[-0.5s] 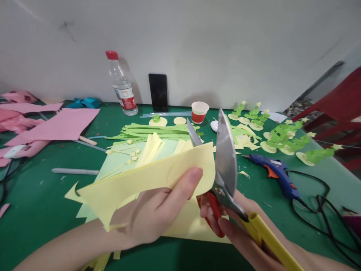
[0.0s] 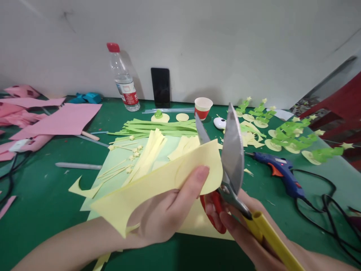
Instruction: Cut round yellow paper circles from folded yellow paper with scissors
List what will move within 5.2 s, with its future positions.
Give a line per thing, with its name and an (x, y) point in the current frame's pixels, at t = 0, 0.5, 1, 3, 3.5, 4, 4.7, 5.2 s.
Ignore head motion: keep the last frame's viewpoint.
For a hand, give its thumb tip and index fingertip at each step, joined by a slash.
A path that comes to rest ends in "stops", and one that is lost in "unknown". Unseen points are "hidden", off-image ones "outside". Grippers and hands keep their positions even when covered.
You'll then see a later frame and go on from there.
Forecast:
folded yellow paper piece: (168, 175) (159, 168) (159, 158) (162, 150) (168, 153) (171, 154) (169, 149) (169, 148)
left hand: (198, 166)/(186, 197) (196, 170)/(180, 200) (198, 166)/(167, 193) (199, 168)/(152, 195) (202, 171)/(155, 198) (204, 173)/(165, 196) (199, 176)/(144, 202) (194, 177)/(142, 197)
right hand: (218, 209)/(221, 225) (219, 199)/(211, 208) (215, 198)/(206, 199) (226, 211)/(208, 200) (233, 225)/(207, 203) (234, 216)/(214, 215) (236, 219)/(215, 206) (230, 220)/(207, 211)

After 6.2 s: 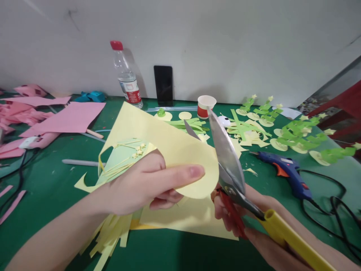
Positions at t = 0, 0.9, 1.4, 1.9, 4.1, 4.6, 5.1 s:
folded yellow paper piece: (174, 146) (182, 156) (181, 154) (178, 152) stops
left hand: (202, 173)/(157, 183) (217, 178)/(183, 201) (213, 173)/(175, 198) (213, 173)/(173, 195) (208, 180)/(152, 205) (203, 180)/(149, 194) (198, 180)/(150, 181)
right hand: (231, 217)/(220, 220) (236, 226)/(221, 219) (241, 217)/(223, 218) (237, 218)/(219, 214) unknown

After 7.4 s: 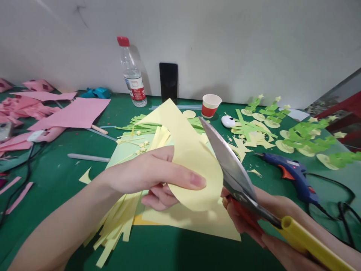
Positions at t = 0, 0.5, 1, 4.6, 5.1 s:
scissors with yellow and red handles: hidden (266, 157) (248, 166) (246, 192) (247, 195)
folded yellow paper piece: (191, 153) (211, 179) (224, 202) (215, 148) (214, 149)
left hand: (213, 191)/(157, 177) (220, 212)/(187, 205) (233, 229)/(204, 232) (211, 166)/(220, 202) (217, 168)/(228, 205)

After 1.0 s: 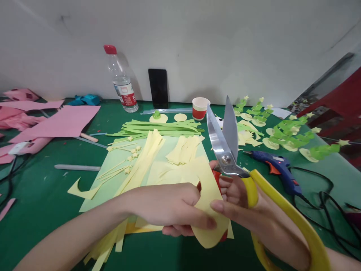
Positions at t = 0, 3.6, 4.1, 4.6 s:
scissors with yellow and red handles: (230, 166) (228, 191) stops
folded yellow paper piece: (210, 202) (198, 151) stops
left hand: (219, 228)/(191, 233) (194, 169)/(203, 202) (198, 171)/(210, 204) (199, 172)/(203, 211)
right hand: (213, 203)/(202, 184) (215, 220)/(200, 210) (221, 231)/(196, 218) (226, 235)/(201, 210)

